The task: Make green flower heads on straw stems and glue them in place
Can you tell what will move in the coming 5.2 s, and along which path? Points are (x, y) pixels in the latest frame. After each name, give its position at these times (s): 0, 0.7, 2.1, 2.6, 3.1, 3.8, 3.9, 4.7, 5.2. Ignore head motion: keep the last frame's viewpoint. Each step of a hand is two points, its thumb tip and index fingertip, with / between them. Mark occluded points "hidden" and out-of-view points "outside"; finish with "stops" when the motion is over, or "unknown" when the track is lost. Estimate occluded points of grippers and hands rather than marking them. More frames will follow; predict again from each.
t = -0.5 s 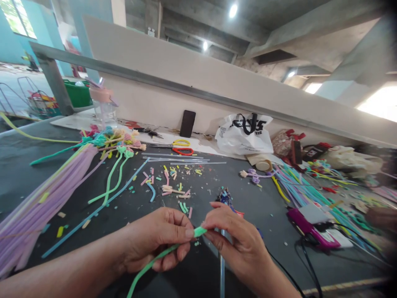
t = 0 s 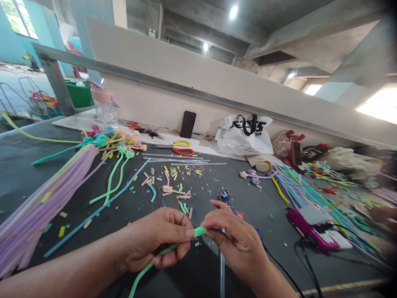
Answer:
green pipe-cleaner stem with flower head: (166, 251) (170, 250) (172, 247) (179, 239) (143, 228) (159, 229) stops
blue hot glue gun: (231, 212) (231, 212) (231, 212) (231, 212) (231, 212) (238, 207) (250, 201) (219, 241) (222, 238)
left hand: (197, 232)/(190, 238) (199, 232)/(193, 233) (195, 225)/(190, 233) (194, 216)/(185, 220) (184, 191)/(172, 197) (187, 201)/(183, 206) (187, 201)/(183, 208) (185, 200)/(179, 206) (185, 200)/(179, 206)
right hand: (208, 229)/(204, 226) (203, 228)/(203, 232) (199, 233)/(199, 239) unknown

